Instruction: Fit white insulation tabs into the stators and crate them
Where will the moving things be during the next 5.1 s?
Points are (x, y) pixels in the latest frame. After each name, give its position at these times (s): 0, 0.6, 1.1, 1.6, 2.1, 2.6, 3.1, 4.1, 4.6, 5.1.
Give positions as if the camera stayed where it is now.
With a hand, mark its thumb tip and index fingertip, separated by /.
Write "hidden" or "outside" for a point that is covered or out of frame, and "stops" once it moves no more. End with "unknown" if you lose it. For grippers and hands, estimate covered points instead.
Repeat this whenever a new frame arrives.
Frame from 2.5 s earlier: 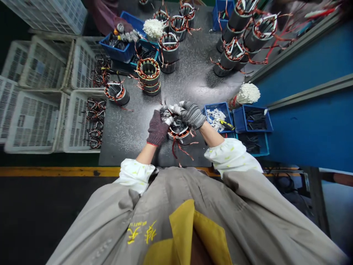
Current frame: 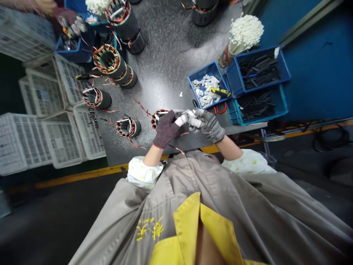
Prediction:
copper-wound stator with white sleeves: (162, 120) (171, 122) (171, 122) (173, 123) (173, 123) (173, 124) (172, 124) (170, 123) (169, 122) (173, 123)
left hand: (187, 115)/(185, 115) (164, 108)/(162, 106) (167, 110)/(165, 109) (167, 110)/(165, 108) (167, 110)/(166, 109) (167, 110)/(166, 109) (165, 108)/(163, 107) unknown
right hand: (186, 120)/(188, 117) (189, 106)/(191, 96) (183, 101)/(184, 94) unknown

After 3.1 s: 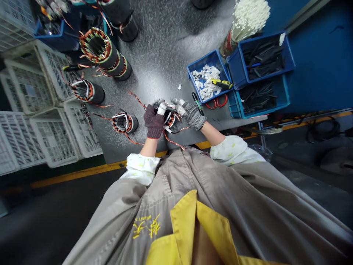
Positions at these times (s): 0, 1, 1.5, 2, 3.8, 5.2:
copper-wound stator with white sleeves: (170, 119) (169, 116) (168, 115) (172, 116) (165, 117) (134, 102)
right hand: (179, 102)/(173, 100) (181, 104)/(180, 104) (178, 106)/(174, 102) (180, 97)/(173, 95) (164, 105)/(160, 104) (172, 135)/(175, 134)

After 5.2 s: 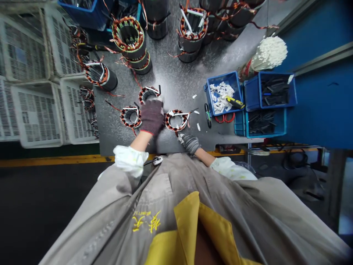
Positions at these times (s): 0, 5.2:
copper-wound stator with white sleeves: (149, 98) (107, 105)
left hand: (164, 112)/(164, 105) (113, 120)/(112, 107)

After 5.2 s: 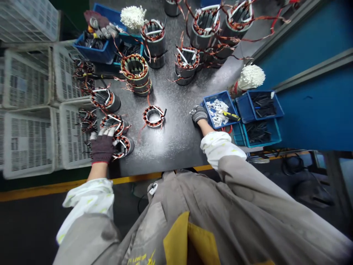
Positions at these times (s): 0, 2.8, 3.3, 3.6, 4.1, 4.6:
copper-wound stator with white sleeves: (187, 61) (192, 132) (190, 129) (190, 129) (200, 129) (194, 130)
short black insulating sleeve: hidden hidden hidden hidden (238, 113) (211, 130)
left hand: (117, 140)/(117, 127) (191, 128)/(194, 122) (200, 119)/(194, 119) (201, 119)/(195, 119) (231, 120)/(222, 126) (208, 132)/(205, 134)

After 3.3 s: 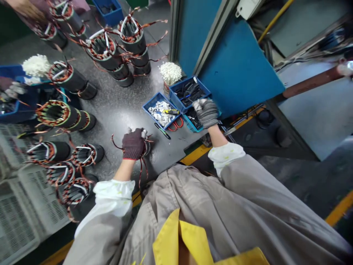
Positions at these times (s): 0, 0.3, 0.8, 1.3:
copper-wound stator with white sleeves: (141, 144) (141, 144) (130, 149) (132, 149)
short black insulating sleeve: hidden hidden (165, 116) (151, 140)
left hand: (142, 133)/(141, 133) (144, 132)/(142, 133) (151, 130)/(153, 135) (143, 146)/(147, 146)
right hand: (194, 103)/(194, 105) (190, 91)/(192, 87) (170, 117)/(169, 115) (151, 142)/(150, 142)

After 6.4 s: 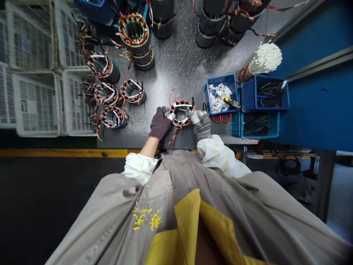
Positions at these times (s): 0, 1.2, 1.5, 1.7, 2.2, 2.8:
copper-wound stator with white sleeves: (180, 113) (179, 112) (179, 114) (181, 113) (177, 100) (157, 89)
short black insulating sleeve: (193, 102) hidden hidden hidden (180, 84) (167, 80)
left hand: (173, 115)/(167, 113) (165, 106)/(160, 97) (171, 114)/(165, 106) (169, 114)/(165, 105) (184, 113)/(178, 109) (182, 122)/(182, 116)
right hand: (190, 113)/(185, 117) (175, 109)/(175, 101) (171, 104)/(173, 107) (198, 77)/(194, 85) (215, 93)/(207, 99) (185, 119)/(183, 116)

